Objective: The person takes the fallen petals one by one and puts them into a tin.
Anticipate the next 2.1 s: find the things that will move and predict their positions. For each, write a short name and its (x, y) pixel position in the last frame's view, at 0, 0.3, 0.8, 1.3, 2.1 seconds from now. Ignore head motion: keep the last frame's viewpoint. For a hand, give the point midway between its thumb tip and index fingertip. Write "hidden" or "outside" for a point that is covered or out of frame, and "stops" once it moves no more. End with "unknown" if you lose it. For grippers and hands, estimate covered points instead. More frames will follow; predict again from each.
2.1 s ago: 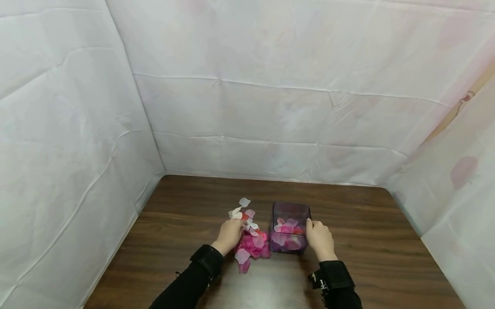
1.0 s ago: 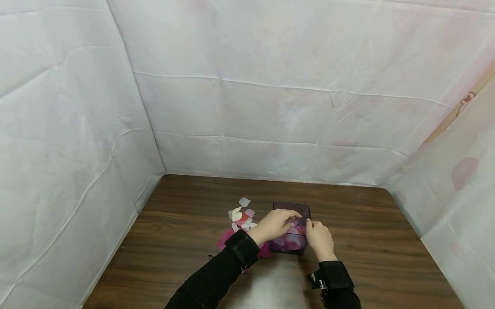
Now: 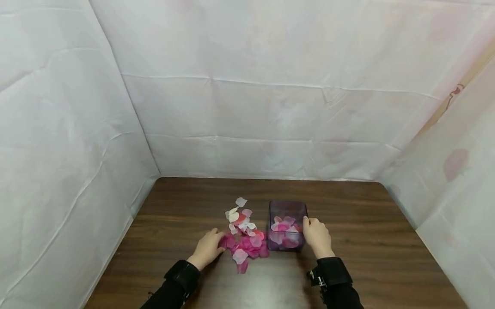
magenta petal: (227, 242) (228, 240) (226, 233) (242, 215) hidden
left hand: (225, 245) (225, 243) (226, 236) (247, 213) unknown

